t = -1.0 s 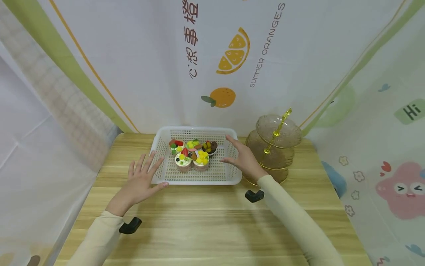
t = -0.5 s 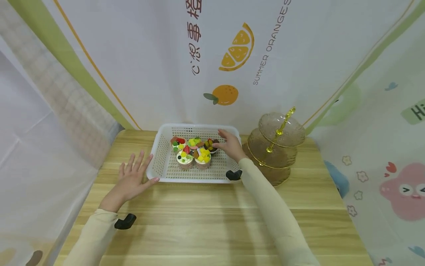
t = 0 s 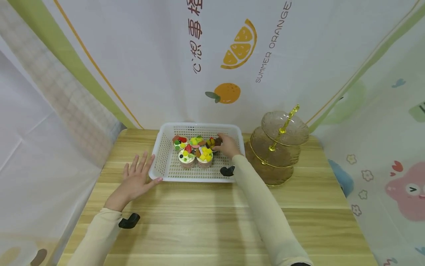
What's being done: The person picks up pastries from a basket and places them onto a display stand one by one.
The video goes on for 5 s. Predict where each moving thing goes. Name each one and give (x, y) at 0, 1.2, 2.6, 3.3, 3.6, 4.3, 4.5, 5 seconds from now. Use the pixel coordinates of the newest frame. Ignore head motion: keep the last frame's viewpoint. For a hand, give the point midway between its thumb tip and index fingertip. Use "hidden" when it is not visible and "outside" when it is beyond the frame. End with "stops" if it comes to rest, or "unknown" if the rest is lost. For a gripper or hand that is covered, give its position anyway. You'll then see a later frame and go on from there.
chocolate cupcake with fruit topping: (214, 144) (215, 144) (214, 137) (216, 131) (218, 134) (234, 144) (243, 146) (290, 136)
right hand: (211, 141) (211, 147) (211, 138) (214, 133) (216, 136) (233, 147) (243, 149) (288, 143)

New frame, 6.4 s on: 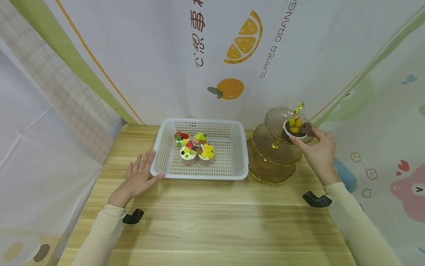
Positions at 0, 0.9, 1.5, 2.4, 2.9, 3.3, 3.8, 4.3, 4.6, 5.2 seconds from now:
right hand: (294, 134) (303, 138) (234, 152) (205, 135) (203, 138) (201, 139) (200, 139) (199, 139) (201, 136) (201, 131)

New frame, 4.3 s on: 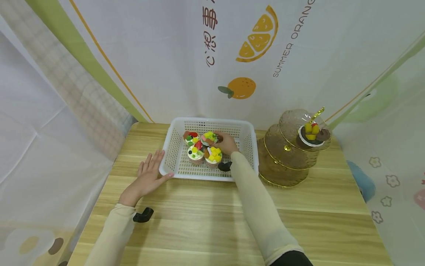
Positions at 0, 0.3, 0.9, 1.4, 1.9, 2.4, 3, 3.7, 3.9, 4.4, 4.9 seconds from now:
pink cupcake with yellow and green fruit: (209, 139) (212, 135) (211, 131) (233, 141) (278, 156) (283, 149) (281, 145) stops
right hand: (208, 139) (210, 136) (210, 131) (233, 141) (279, 160) (282, 154) (279, 151) (277, 153) (277, 153) (277, 153) (283, 159)

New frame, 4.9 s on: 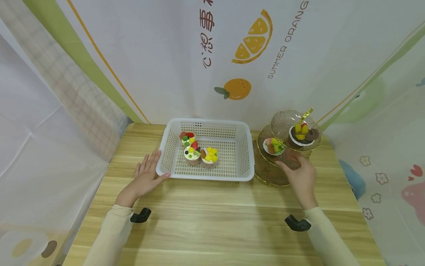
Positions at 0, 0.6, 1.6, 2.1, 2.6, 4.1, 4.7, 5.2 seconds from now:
cupcake with strawberry and green leaves: (187, 138) (187, 138) (187, 138) (188, 138) (187, 138) (205, 135) (234, 150) (282, 169)
right hand: (278, 158) (230, 142) (191, 135) (190, 137) (189, 137) (204, 135) (233, 151) (283, 170)

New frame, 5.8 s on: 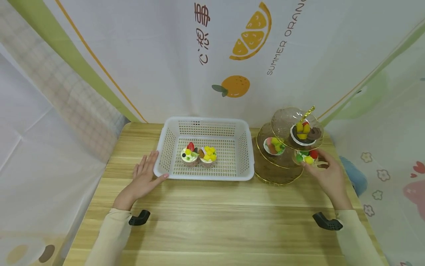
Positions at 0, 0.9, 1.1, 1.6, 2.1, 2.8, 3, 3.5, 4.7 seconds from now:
right hand: (305, 155) (298, 149) (298, 149) (297, 148) (298, 149) (307, 157) (293, 164) (233, 151) (206, 156)

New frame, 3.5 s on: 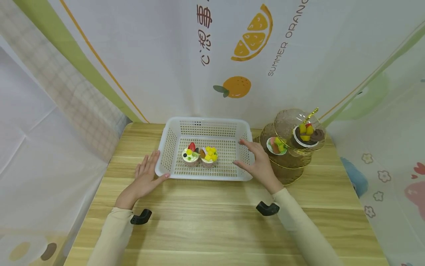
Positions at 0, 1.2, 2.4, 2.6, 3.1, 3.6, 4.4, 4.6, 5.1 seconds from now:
cupcake with yellow mango cubes: (209, 156) (209, 155) (208, 147) (208, 144) (215, 147) (243, 153) (276, 176) (275, 178) (271, 176)
right hand: (234, 152) (207, 156) (208, 146) (207, 144) (215, 147) (243, 155) (275, 179) (275, 180) (270, 178)

